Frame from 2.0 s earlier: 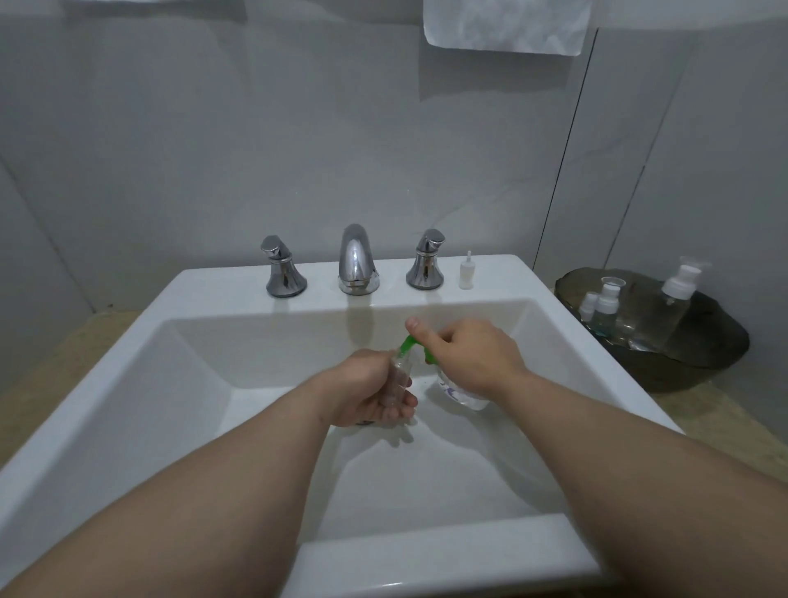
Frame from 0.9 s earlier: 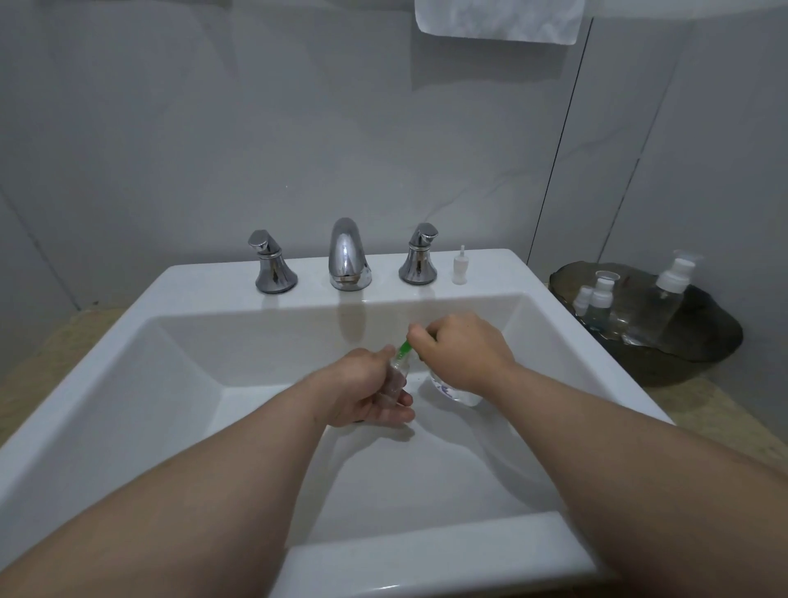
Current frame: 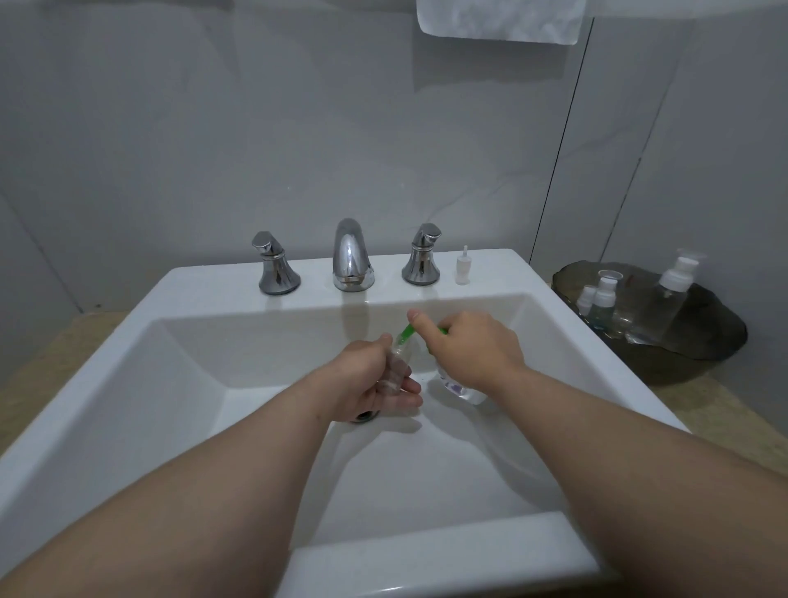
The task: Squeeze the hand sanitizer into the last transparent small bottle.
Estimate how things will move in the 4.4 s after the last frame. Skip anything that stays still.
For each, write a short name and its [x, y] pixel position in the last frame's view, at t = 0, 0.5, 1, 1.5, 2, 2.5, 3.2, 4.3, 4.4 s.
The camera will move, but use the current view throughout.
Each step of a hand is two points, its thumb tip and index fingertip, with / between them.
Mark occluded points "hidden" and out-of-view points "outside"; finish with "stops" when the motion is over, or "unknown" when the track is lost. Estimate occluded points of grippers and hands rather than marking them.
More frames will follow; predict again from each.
left hand: [391, 336]/[407, 374] [388, 340]/[408, 375] [399, 351]/[410, 383] [400, 348]/[413, 377] [399, 347]/[411, 375] [400, 345]/[414, 377] [410, 328]/[421, 369] [419, 320]/[421, 373] [420, 320]/[422, 374]
right hand: [413, 308]/[450, 357] [425, 313]/[442, 348] [428, 325]/[441, 349] [419, 311]/[444, 350] [417, 307]/[443, 349] [429, 314]/[443, 345] [430, 315]/[442, 346] [439, 277]/[432, 338] [446, 271]/[434, 333]

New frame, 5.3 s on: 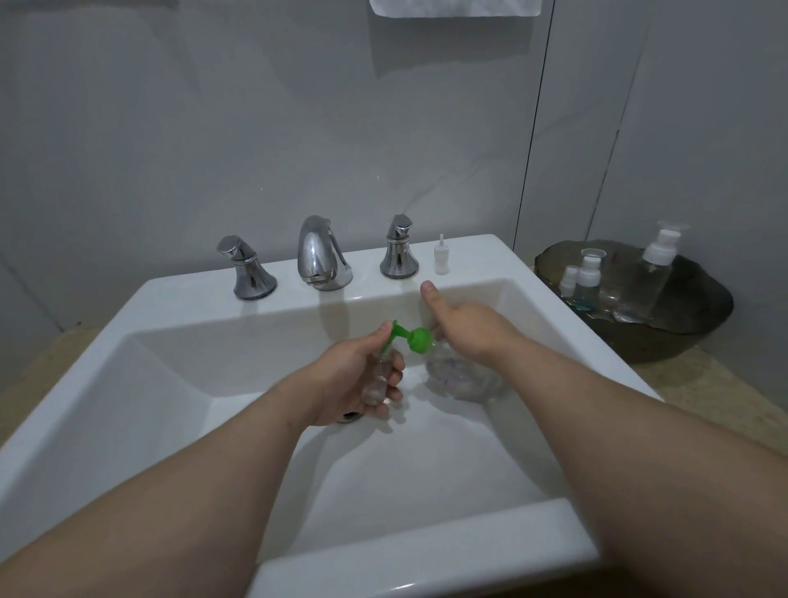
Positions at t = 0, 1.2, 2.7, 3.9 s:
small transparent open bottle: [378, 379] [376, 377] [387, 379] [396, 383]

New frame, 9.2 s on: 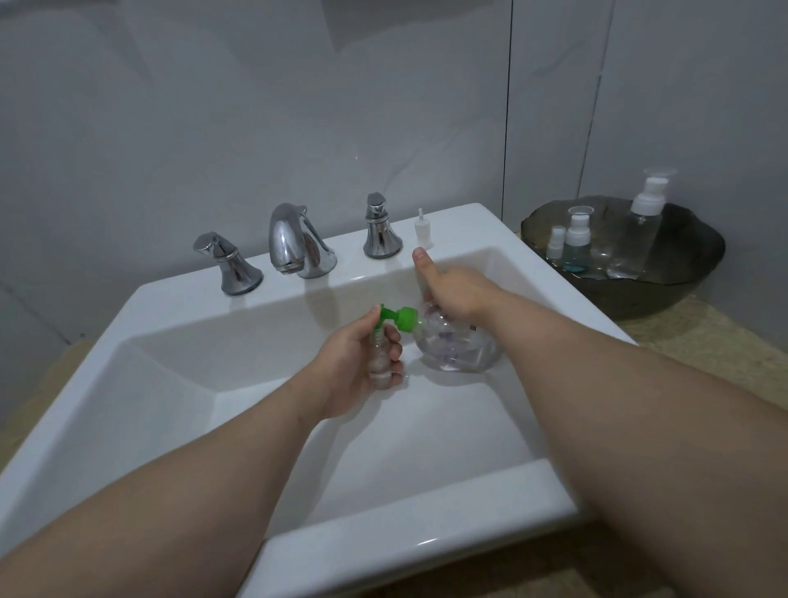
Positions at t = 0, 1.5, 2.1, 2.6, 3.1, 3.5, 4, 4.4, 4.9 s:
left hand: [382, 308]/[392, 342] [385, 309]/[390, 336] [378, 308]/[380, 336] [379, 308]/[382, 333] [388, 311]/[403, 329] [382, 310]/[386, 334] [377, 308]/[384, 333] [384, 308]/[400, 331] [377, 307]/[384, 333]

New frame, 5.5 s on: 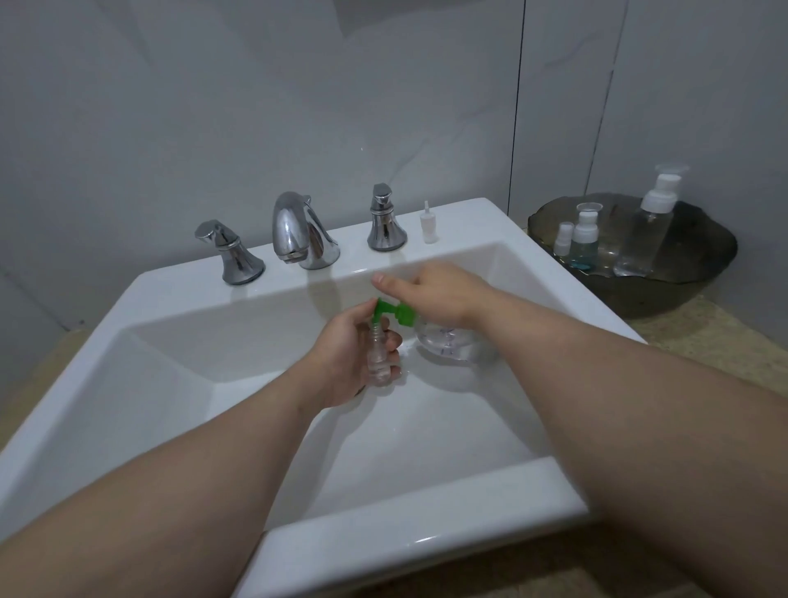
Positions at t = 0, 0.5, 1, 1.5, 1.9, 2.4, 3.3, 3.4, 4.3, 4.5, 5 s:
left hand: [378, 302]/[382, 330] [367, 330]/[396, 332] [374, 348]/[391, 337] [391, 375]/[396, 336] [402, 363]/[406, 342] [404, 381]/[398, 361] [401, 368]/[401, 356] [401, 367]/[402, 355] [412, 351]/[387, 369] [412, 350]/[387, 365] [418, 356]/[397, 371]
right hand: [376, 274]/[422, 306] [374, 288]/[422, 315] [385, 291]/[417, 311] [380, 291]/[420, 312] [379, 287]/[413, 312] [388, 290]/[422, 307] [375, 284]/[415, 315] [373, 284]/[416, 315] [367, 286]/[408, 320] [370, 286]/[415, 320] [380, 288]/[415, 319]

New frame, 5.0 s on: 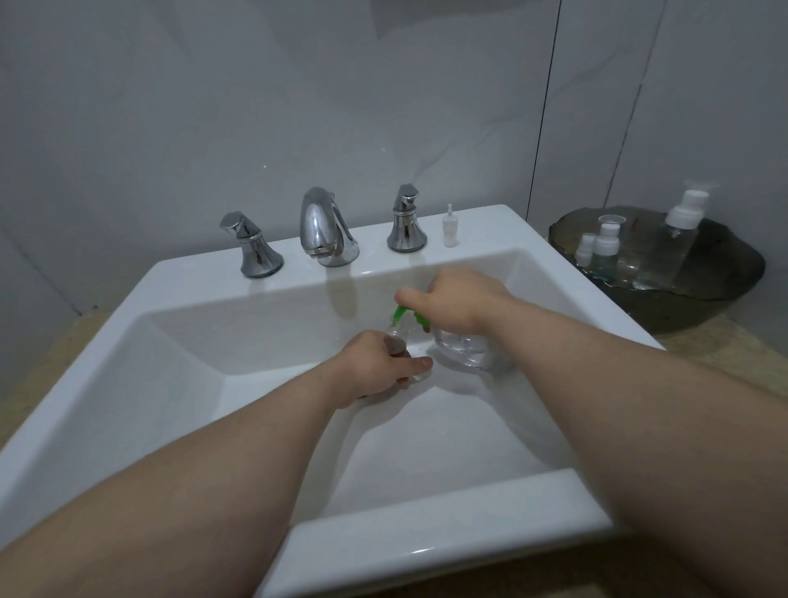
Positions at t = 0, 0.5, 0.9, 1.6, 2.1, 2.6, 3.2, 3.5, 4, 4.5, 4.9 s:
right hand: [399, 289]/[431, 322] [401, 290]/[430, 320] [402, 289]/[433, 319] [400, 287]/[432, 318] [402, 288]/[431, 319] [405, 288]/[430, 319] [395, 285]/[432, 317] [398, 285]/[430, 316] [405, 286]/[431, 317] [407, 288]/[443, 311] [397, 287]/[447, 310]

